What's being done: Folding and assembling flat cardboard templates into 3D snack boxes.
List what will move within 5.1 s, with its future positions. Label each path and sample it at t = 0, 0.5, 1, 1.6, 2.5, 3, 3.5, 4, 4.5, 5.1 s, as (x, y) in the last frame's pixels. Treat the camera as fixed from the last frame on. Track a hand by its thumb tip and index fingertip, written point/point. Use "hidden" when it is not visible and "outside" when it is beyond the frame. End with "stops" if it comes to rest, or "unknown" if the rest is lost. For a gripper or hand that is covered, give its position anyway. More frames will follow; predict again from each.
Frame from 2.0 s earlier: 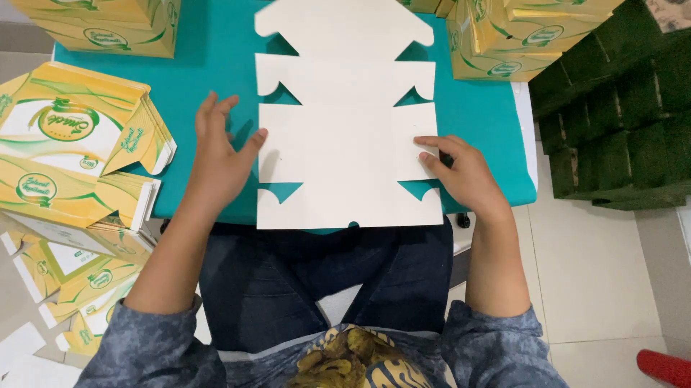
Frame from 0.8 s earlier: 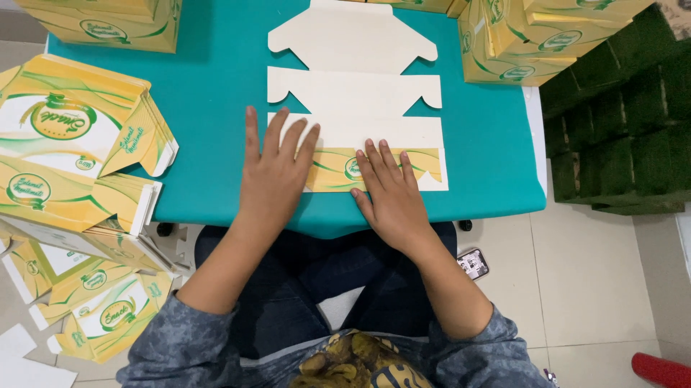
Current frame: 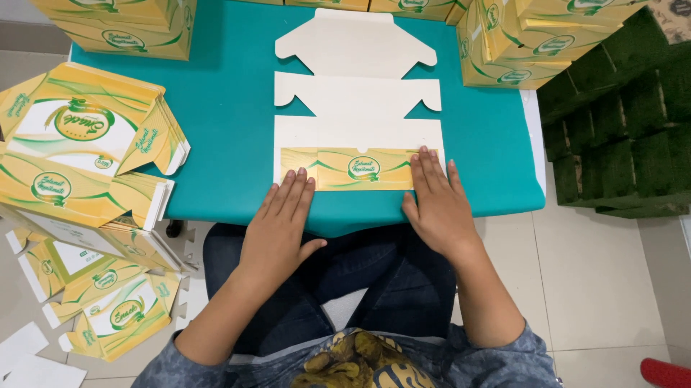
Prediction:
yellow and white cardboard snack box template: (357, 107) (362, 108) (361, 107) (345, 116) (352, 116) (350, 115) (353, 114) (351, 108) (363, 102) (361, 99)
left hand: (323, 242)/(313, 178) (366, 237)/(358, 167) (322, 220)/(304, 173) (284, 108)/(279, 81) (352, 190)/(328, 142) (334, 173)/(327, 139) (309, 161)/(240, 103) (297, 155)/(260, 115) (299, 150)/(238, 91) (366, 225)/(332, 145)
right hand: (409, 196)/(415, 157) (359, 200)/(361, 157) (393, 188)/(387, 163) (379, 104)/(399, 86) (386, 180)/(398, 141) (332, 186)/(331, 150) (380, 172)/(439, 115) (396, 163)/(464, 109) (418, 131)/(455, 97) (333, 177)/(334, 140)

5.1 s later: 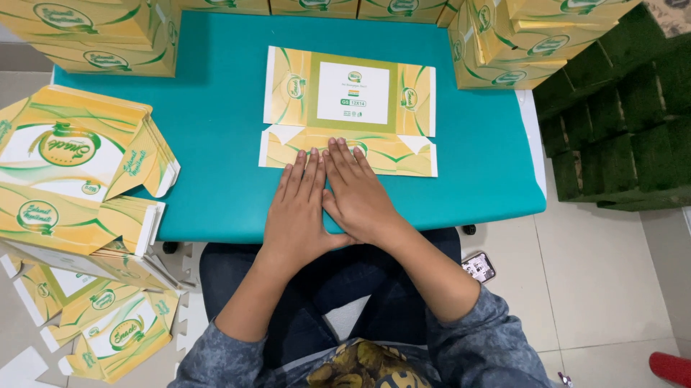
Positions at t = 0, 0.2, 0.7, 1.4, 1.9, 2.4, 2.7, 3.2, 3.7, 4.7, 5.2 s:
yellow and white cardboard snack box template: (350, 111) (349, 111) (352, 110) (351, 111) (352, 103) (425, 156) (378, 157) (361, 148) (349, 148) (343, 133) (334, 146)
left hand: (360, 239)/(322, 159) (363, 238)/(321, 159) (374, 240)/(331, 162) (324, 216)/(298, 164) (323, 210)/(293, 164) (316, 208)/(283, 164) (227, 192)/(220, 155) (259, 222)/(258, 177) (239, 185)/(221, 181) (254, 215)/(237, 178) (244, 203)/(233, 186)
right hand: (324, 192)/(324, 153) (334, 194)/(332, 154) (398, 203)/(396, 167) (401, 200)/(394, 167) (433, 103)/(457, 89) (410, 173)/(416, 174) (329, 229)/(292, 217) (328, 231)/(313, 202) (287, 208)/(291, 185) (271, 228)/(257, 179) (290, 179)/(287, 163)

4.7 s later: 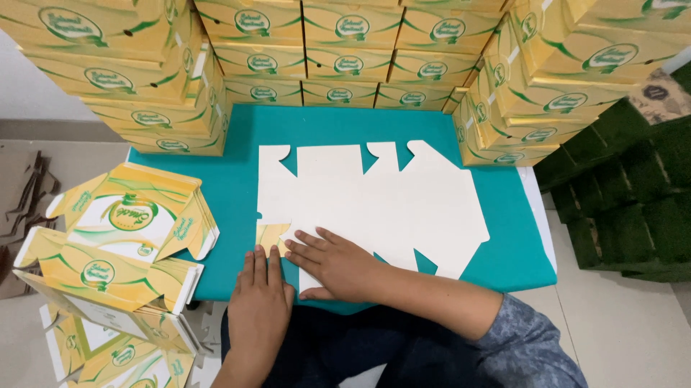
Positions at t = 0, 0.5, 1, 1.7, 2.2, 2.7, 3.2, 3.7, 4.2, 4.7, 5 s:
yellow and white cardboard snack box template: (365, 210) (358, 224) (346, 217) (339, 228) (351, 227) (353, 219) (349, 219) (350, 216) (352, 215) (349, 214) (340, 211)
left hand: (284, 283)/(272, 250) (277, 273)/(269, 258) (284, 274)/(269, 258) (277, 276)/(263, 258) (279, 275)/(265, 253) (300, 300)/(289, 253) (305, 289)/(288, 252) (298, 285)/(290, 250) (301, 286)/(287, 251) (361, 303)/(352, 257) (373, 310)/(363, 255)
right hand: (301, 297)/(290, 251) (319, 253)/(317, 238) (319, 238)/(329, 221) (319, 244)/(332, 225) (318, 318)/(321, 270) (326, 234)/(326, 218) (321, 274)/(321, 246) (315, 277)/(328, 248) (365, 311)/(372, 267) (383, 252)/(390, 233) (368, 264)/(372, 241)

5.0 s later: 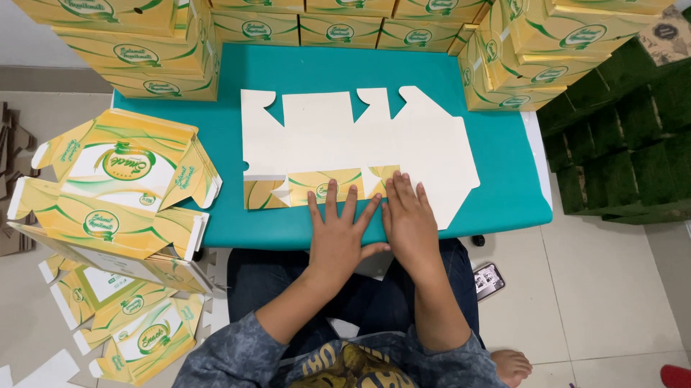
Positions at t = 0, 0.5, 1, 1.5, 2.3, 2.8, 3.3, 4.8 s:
yellow and white cardboard snack box template: (357, 151) (358, 151) (360, 152) (363, 151) (360, 146) (365, 148) (366, 163) (367, 148)
left hand: (389, 246)/(380, 194) (387, 250)/(377, 193) (386, 242)/(374, 190) (392, 248)/(385, 193) (418, 252)/(412, 195) (393, 254)/(390, 213) (342, 223)/(333, 208) (329, 242)/(330, 243)
right hand: (386, 202)/(389, 180) (394, 214)/(397, 188) (390, 228)/(401, 196) (448, 190)/(467, 168) (445, 207)/(450, 187) (457, 249)/(453, 208) (360, 267)/(364, 264) (353, 248)/(348, 232)

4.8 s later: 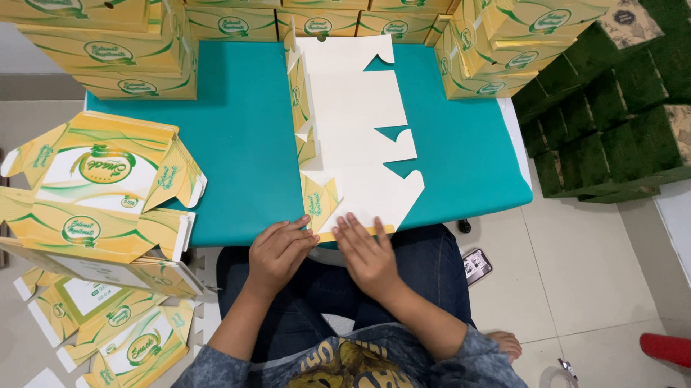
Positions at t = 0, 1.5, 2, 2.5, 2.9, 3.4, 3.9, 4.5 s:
yellow and white cardboard snack box template: (348, 140) (366, 178) (369, 178) stops
left hand: (315, 236)/(316, 237) (277, 200)/(260, 174) (277, 205)/(273, 176) (278, 215)/(270, 176) (277, 215)/(272, 177) (328, 233)/(308, 195) (350, 252)/(328, 186) (338, 237)/(339, 189)
right hand: (340, 241)/(333, 225) (315, 228)/(322, 199) (283, 245)/(297, 201) (293, 260)/(311, 217) (290, 263)/(286, 216) (347, 208)/(349, 184) (339, 218)/(338, 193) (333, 224)/(335, 201)

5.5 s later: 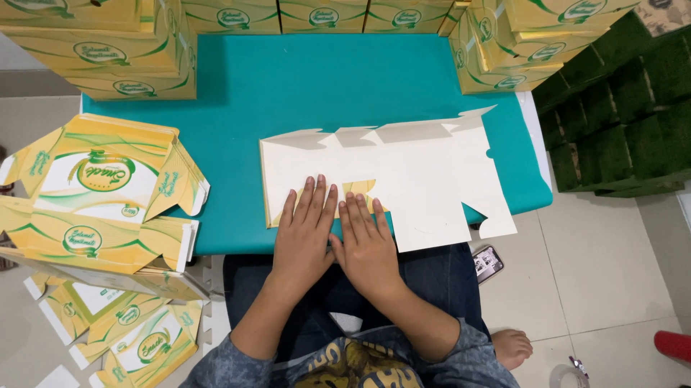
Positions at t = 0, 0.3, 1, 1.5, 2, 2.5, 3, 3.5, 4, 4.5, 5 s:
yellow and white cardboard snack box template: (383, 177) (382, 175) (382, 173) (360, 174) (357, 168) (358, 167) (361, 168) (365, 166) (356, 149) (353, 148) (360, 148)
left hand: (342, 239)/(337, 185) (348, 244)/(335, 186) (349, 245)/(334, 187) (389, 244)/(383, 180) (389, 247)/(382, 182) (385, 246)/(379, 180) (383, 241)/(382, 185) (408, 238)/(396, 187) (438, 236)/(433, 184) (439, 231)/(440, 186) (436, 218)/(443, 182)
right hand: (332, 229)/(340, 201) (368, 248)/(378, 211) (400, 202)/(411, 174) (379, 203)/(390, 172) (412, 203)/(418, 178) (407, 207)/(414, 184) (374, 221)/(380, 196) (466, 209)/(481, 187) (470, 206)/(466, 190) (443, 190)/(458, 171) (467, 195)/(500, 162)

